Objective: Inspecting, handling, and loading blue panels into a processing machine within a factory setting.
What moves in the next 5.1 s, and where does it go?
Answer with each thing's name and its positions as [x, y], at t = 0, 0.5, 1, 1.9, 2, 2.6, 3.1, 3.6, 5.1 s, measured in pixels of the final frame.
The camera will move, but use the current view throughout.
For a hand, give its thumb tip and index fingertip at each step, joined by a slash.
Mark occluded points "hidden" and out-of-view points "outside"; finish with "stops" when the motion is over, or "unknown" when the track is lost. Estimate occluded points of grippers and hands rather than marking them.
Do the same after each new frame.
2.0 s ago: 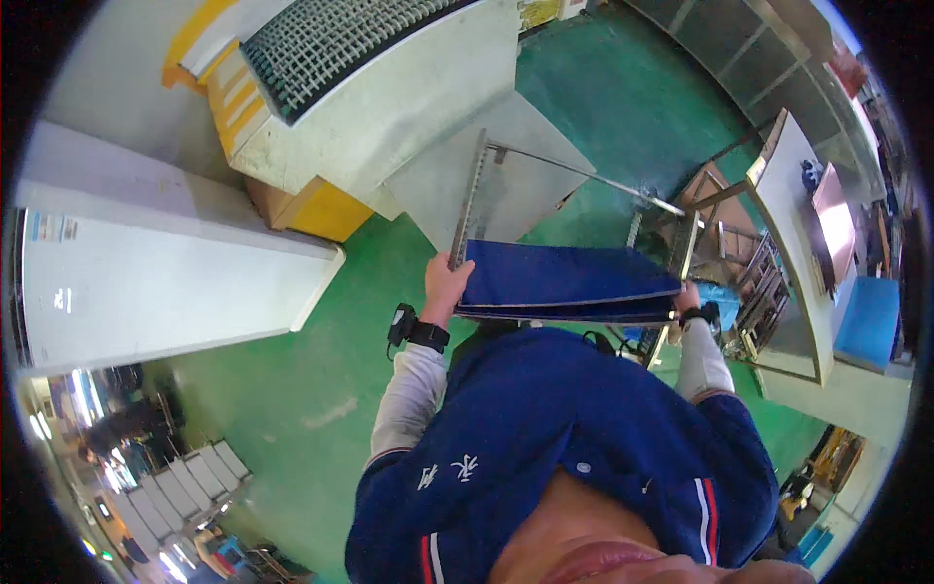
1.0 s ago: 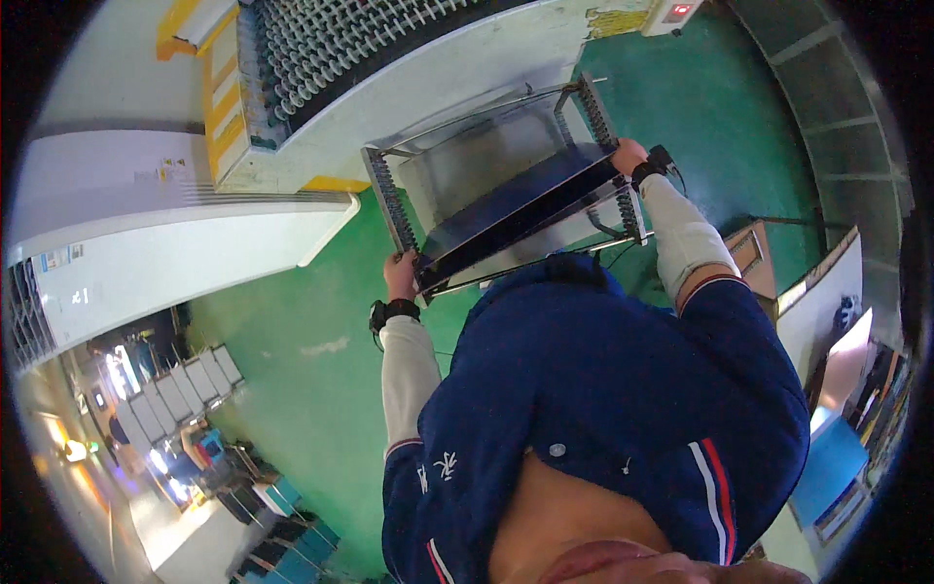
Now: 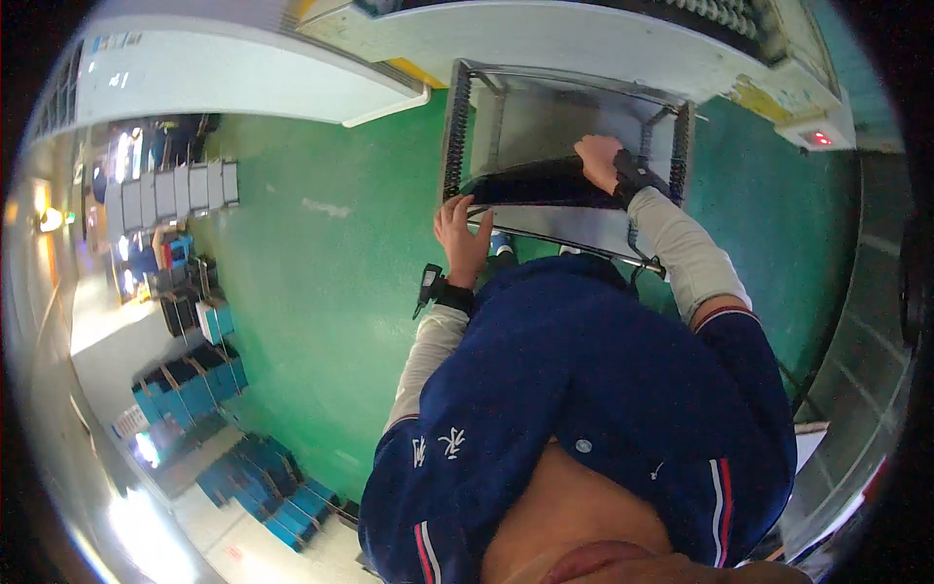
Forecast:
glossy blue panel: [555, 168] [532, 33] outside outside outside hidden hidden outside outside
glossy blue panel: [555, 181] [555, 181] [555, 181] [555, 181] [555, 181] [546, 179] [543, 182] [548, 171] outside
left hand: [489, 215]/[471, 198] [488, 214]/[471, 197] [497, 211]/[486, 193] [499, 211]/[488, 198] [501, 211]/[489, 199] [461, 206]/[444, 196] [458, 207]/[442, 199] [456, 200]/[439, 195] [461, 208]/[448, 202]
right hand: [590, 159]/[588, 156] [671, 90]/[666, 77] [646, 15]/[639, 5] outside outside [632, 175]/[632, 160] [621, 192]/[620, 181] [596, 159]/[596, 156] [567, 11]/[557, 22]

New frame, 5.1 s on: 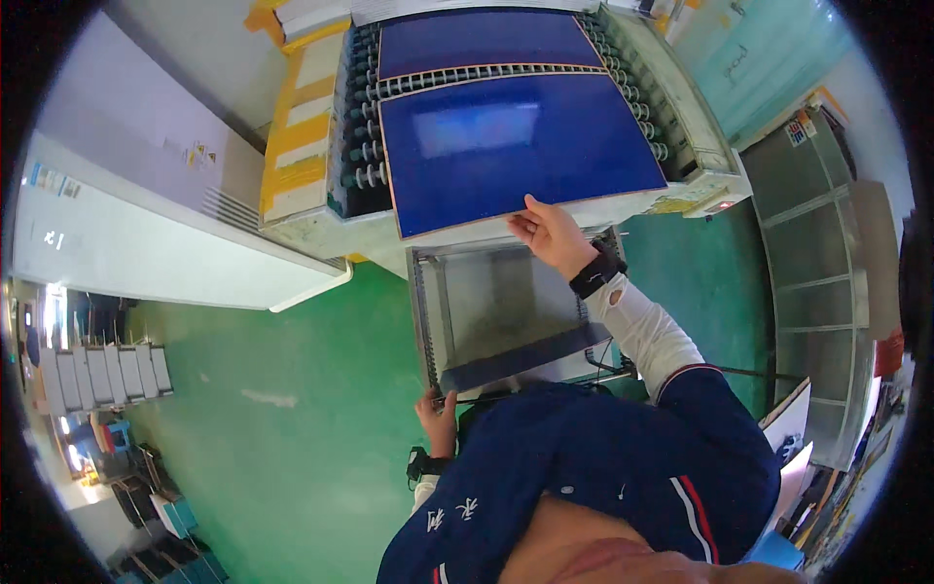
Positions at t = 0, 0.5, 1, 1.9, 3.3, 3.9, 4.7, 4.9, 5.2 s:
glossy blue panel: [514, 146] [517, 138] [714, 126] stops
left hand: [453, 395]/[436, 391] [454, 398]/[434, 392] [446, 401]/[422, 395] [567, 385]/[556, 380] [707, 393]/[700, 401] [716, 365]/[711, 375] [680, 368]/[677, 376] stops
right hand: [533, 198]/[526, 210] [519, 188]/[501, 211] [590, 232]/[583, 246] [678, 246]/[676, 244] [721, 245]/[717, 243] [699, 220]/[696, 219] stops

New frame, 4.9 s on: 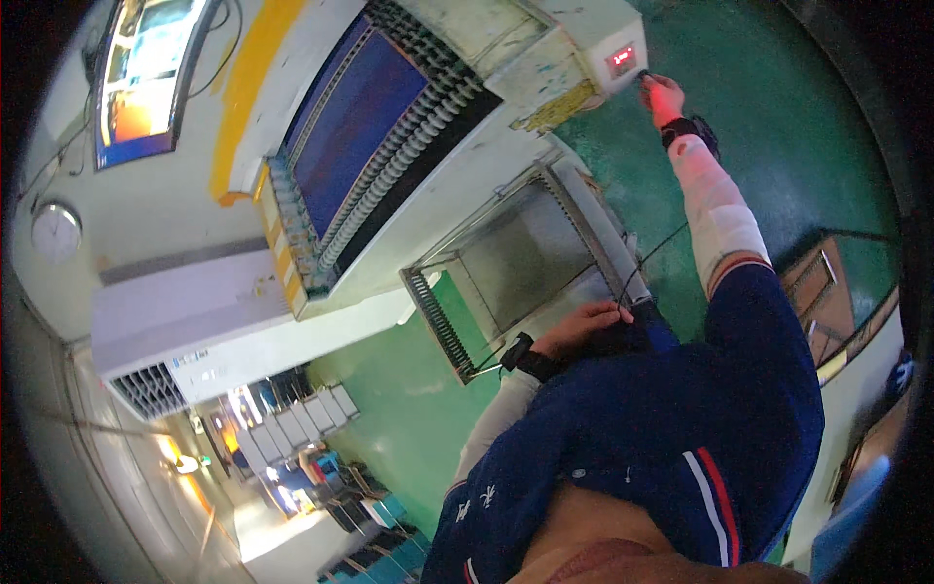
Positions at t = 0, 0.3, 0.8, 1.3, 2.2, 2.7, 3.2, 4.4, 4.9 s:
glossy blue panel: hidden hidden hidden hidden hidden hidden hidden [485, 365] [457, 374]
left hand: [622, 319]/[629, 325] [620, 316]/[629, 319] [621, 315]/[630, 317] [621, 312]/[630, 312] [620, 312]/[630, 308] [619, 311]/[630, 307] [625, 316]/[632, 317] [500, 405]/[513, 402] [480, 379]/[488, 370]
right hand: [646, 76]/[648, 75] [645, 77]/[648, 76] [645, 77]/[647, 76] [645, 76]/[645, 76] [645, 76]/[646, 76] [645, 76]/[646, 76] [635, 111]/[635, 112] [519, 318]/[523, 313] [500, 338]/[504, 331]

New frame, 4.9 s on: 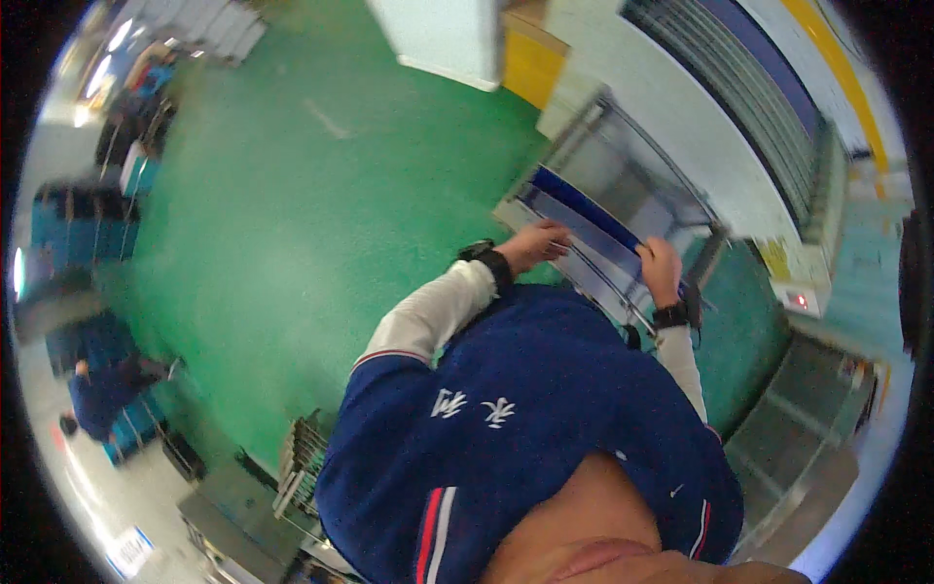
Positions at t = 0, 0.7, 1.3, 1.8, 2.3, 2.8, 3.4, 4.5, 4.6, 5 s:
glossy blue panel: [591, 213] [771, 138] [766, 102] [772, 94] [770, 89] [769, 86] [798, 87] stops
glossy blue panel: [581, 234] hidden hidden hidden hidden hidden hidden [630, 236] [644, 231] [750, 147]
left hand: [566, 232]/[569, 234] [634, 300]/[635, 300] [570, 244]/[572, 247] [568, 238]/[569, 244] [566, 236]/[566, 241] [565, 237]/[566, 241] [566, 235]/[567, 241] [523, 249]/[525, 253] [506, 249]/[508, 252] [478, 267]/[476, 263]
right hand: [642, 250]/[651, 252] [787, 222]/[790, 210] [760, 139]/[753, 136] [743, 112]/[744, 109] [736, 109]/[745, 98] [735, 106]/[745, 96] [740, 168]/[746, 160] [651, 248]/[655, 249] [675, 245]/[677, 247] [762, 230]/[762, 216]

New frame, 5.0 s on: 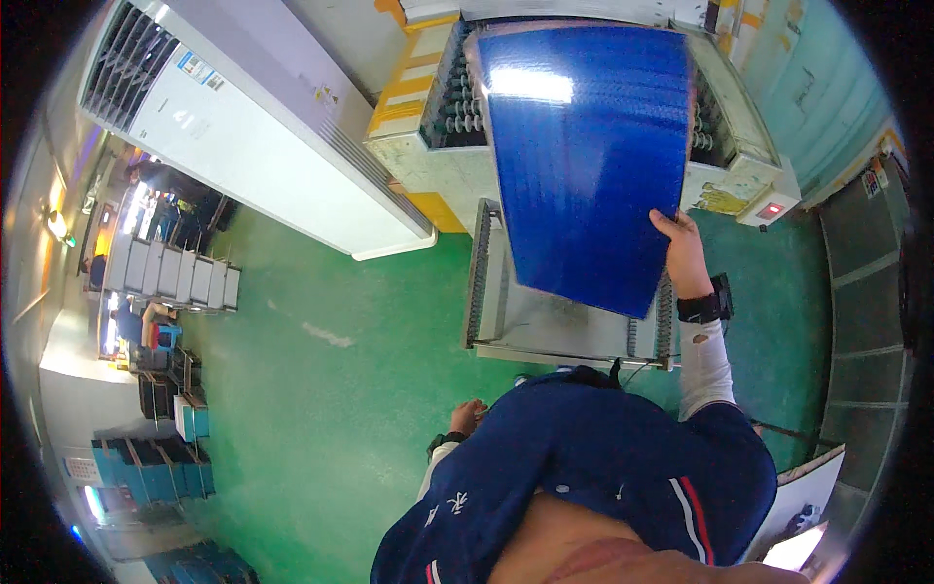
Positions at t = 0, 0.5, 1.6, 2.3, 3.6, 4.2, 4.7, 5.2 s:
glossy blue panel: [587, 164] [597, 148] [592, 123] [588, 112] [586, 103] [581, 100] [535, 75] [535, 75]
left hand: [482, 404]/[481, 401] [485, 404]/[485, 403] [478, 401]/[478, 402] [479, 399]/[479, 401] [483, 405]/[481, 404] [486, 406]/[484, 405] [453, 367]/[456, 369] [474, 316]/[467, 313]
right hand: [654, 221]/[647, 207] [623, 200]/[624, 202] [597, 183]/[593, 192] [595, 172]/[591, 179] [591, 156]/[586, 164] [589, 153]/[580, 163] [669, 194]/[658, 196] [662, 338]/[662, 348]

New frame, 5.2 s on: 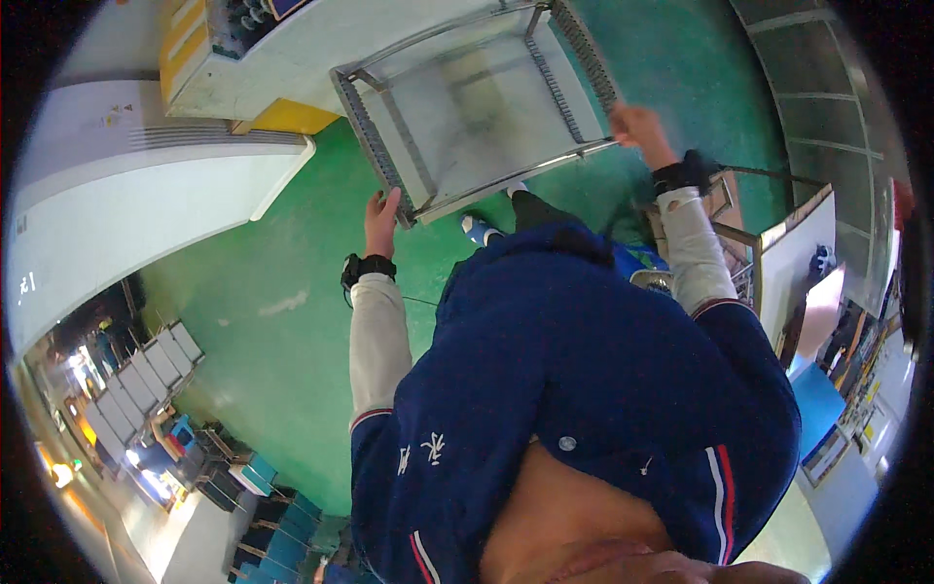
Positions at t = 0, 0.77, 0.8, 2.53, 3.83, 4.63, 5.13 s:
slotted metal rack: [474, 112] [484, 119] [482, 118] [486, 117] [470, 117] [476, 123] [456, 149]
left hand: [395, 192]/[385, 193] [424, 226]/[416, 228] [425, 228]/[417, 229] [434, 245]/[424, 245] [436, 237]/[426, 234] [435, 216]/[410, 207] [467, 284]/[440, 272]
right hand: [613, 112]/[618, 123] [587, 162]/[592, 170] [587, 162]/[592, 170] [488, 30]/[489, 28] [492, 18]/[495, 20] [581, 74]/[587, 69] [528, 90]/[530, 77]

